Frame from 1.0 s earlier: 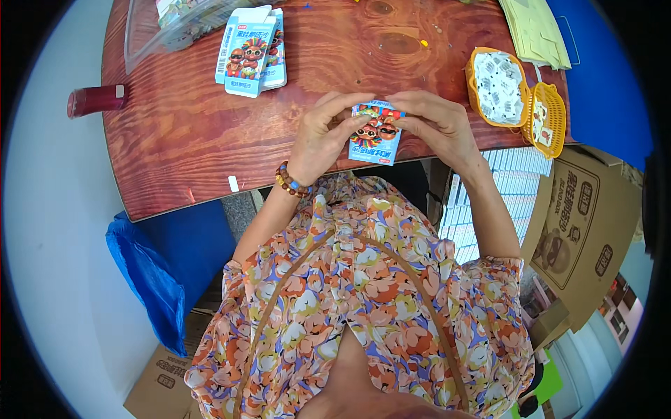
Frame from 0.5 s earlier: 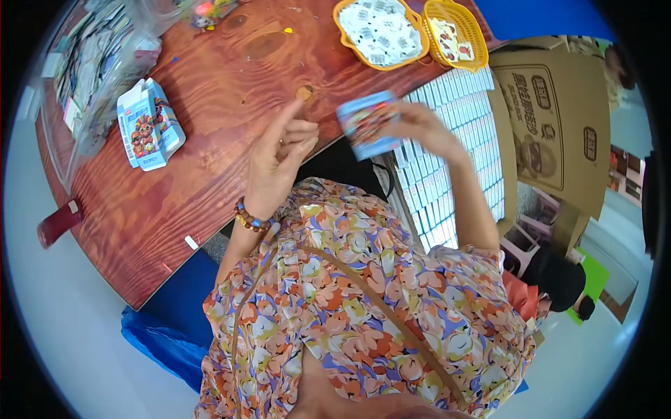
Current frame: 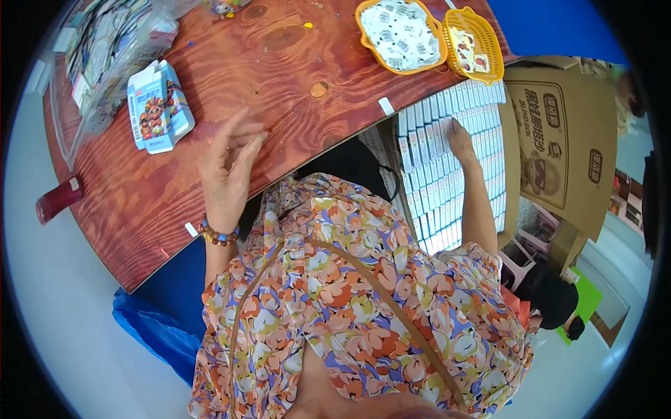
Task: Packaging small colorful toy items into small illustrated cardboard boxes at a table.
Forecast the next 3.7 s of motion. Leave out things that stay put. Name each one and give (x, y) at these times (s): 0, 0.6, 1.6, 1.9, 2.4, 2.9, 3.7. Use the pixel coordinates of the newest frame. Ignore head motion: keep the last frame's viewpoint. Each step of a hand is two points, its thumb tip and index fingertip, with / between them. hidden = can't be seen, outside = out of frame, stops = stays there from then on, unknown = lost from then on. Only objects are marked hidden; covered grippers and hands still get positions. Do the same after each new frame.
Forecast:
small blue illustrated cardboard box: (152, 112) (159, 109) (217, 114) (221, 105) (231, 119) (238, 130) (246, 139)
left hand: (256, 142)/(250, 112) (188, 111)/(133, 108) (249, 128)/(194, 104) (253, 114)/(198, 95) (232, 127)/(212, 103) (240, 134)/(210, 100) (251, 140)/(213, 105)
right hand: (454, 130)/(454, 129) (481, 110)/(483, 98) (241, 71)/(229, 52) (252, 99)/(239, 70) (248, 86)/(232, 69) (252, 91)/(239, 79) (248, 94)/(233, 94)

